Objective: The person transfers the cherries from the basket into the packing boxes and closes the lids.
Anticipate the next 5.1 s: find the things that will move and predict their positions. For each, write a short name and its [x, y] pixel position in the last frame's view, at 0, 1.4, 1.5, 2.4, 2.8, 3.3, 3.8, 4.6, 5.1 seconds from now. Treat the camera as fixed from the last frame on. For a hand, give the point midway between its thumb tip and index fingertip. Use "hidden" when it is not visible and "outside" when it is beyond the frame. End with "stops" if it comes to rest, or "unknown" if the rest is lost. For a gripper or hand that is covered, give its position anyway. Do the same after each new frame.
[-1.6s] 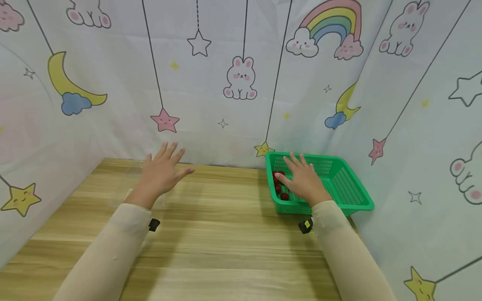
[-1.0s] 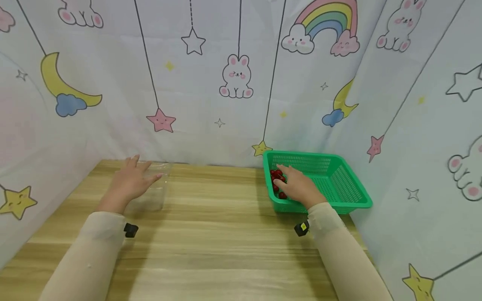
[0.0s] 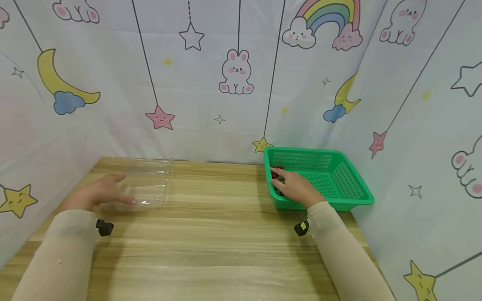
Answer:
clear plastic clamshell box: [145, 184] [206, 185] [209, 185] [225, 187] stops
left hand: [129, 188] [194, 186] [198, 186] [214, 185] [211, 183] [210, 187] [209, 187] unknown
right hand: [265, 174] [264, 174] [265, 174] [264, 174] [265, 174] [279, 169] [282, 171] [283, 181] [282, 180]

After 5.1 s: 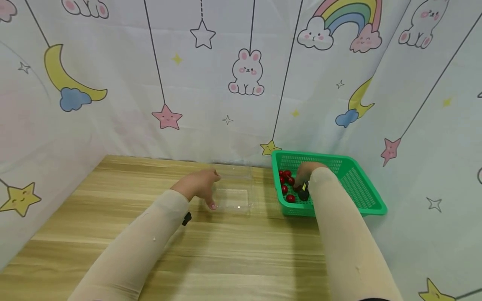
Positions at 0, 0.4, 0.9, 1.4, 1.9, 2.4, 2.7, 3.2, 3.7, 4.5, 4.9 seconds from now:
red cherry: [297, 186] [300, 178] [290, 164] [247, 183] [226, 202] [223, 204] stops
red cherry: [291, 198] [291, 198] [291, 198] [291, 198] [291, 198] [291, 198] [291, 198] [291, 198] [291, 198] [292, 196] [283, 178]
right hand: [290, 185] [293, 177] [283, 163] [242, 183] [222, 201] [221, 200] [232, 188] [270, 174] [285, 191] [285, 194] [277, 178]

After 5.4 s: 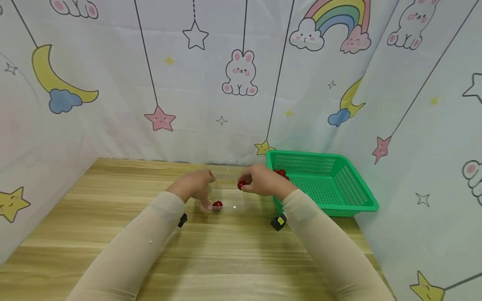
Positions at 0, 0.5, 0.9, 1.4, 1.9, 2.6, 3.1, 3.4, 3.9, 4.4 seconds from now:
red cherry: [242, 185] [228, 200] [224, 203] stops
red cherry: hidden hidden hidden hidden hidden hidden [281, 180] [280, 179] [279, 176] [272, 158]
right hand: [236, 186] [224, 200] [219, 201] [227, 189] [257, 163] [272, 169] [275, 177] [273, 178] [275, 176] [267, 160]

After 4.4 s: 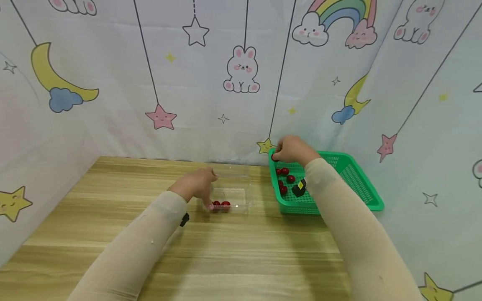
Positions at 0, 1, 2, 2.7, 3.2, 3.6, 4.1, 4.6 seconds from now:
red cherry: [275, 157] [231, 202] stops
red cherry: [291, 179] [291, 179] [291, 179] [291, 179] [291, 179] [291, 180] [292, 170] [272, 161]
right hand: [270, 159] [226, 199] [249, 166] [283, 166] [284, 176] [283, 180] [284, 167] [265, 161]

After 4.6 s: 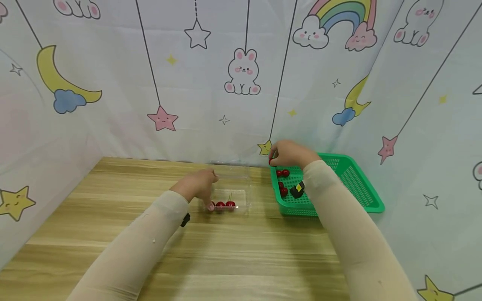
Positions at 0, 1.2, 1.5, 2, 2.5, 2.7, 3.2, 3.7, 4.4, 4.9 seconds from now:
red cherry: [273, 162] [240, 203] stops
red cherry: [285, 173] [285, 173] [285, 173] [285, 173] [285, 173] [285, 173] [285, 173] [288, 178] [286, 169] [252, 169]
right hand: [265, 163] [237, 203] [235, 203] [241, 180] [276, 162] [279, 166] [276, 174] [279, 179] [278, 170] [246, 171]

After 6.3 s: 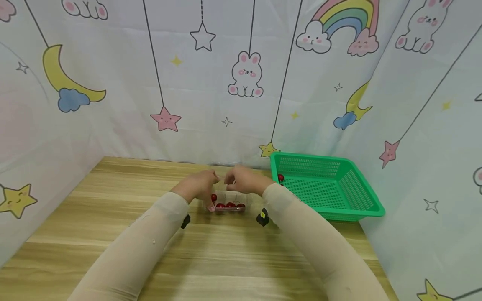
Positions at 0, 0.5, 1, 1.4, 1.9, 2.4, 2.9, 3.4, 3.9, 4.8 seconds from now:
red cherry: [281, 178] [281, 178] [281, 178] [281, 178] [282, 178] [285, 171] [272, 154] [235, 178] [223, 196] [225, 196]
right hand: [222, 186] [263, 161] [279, 167] [274, 174] [273, 177] [277, 170] [265, 154] [230, 178] [219, 194] [230, 179]

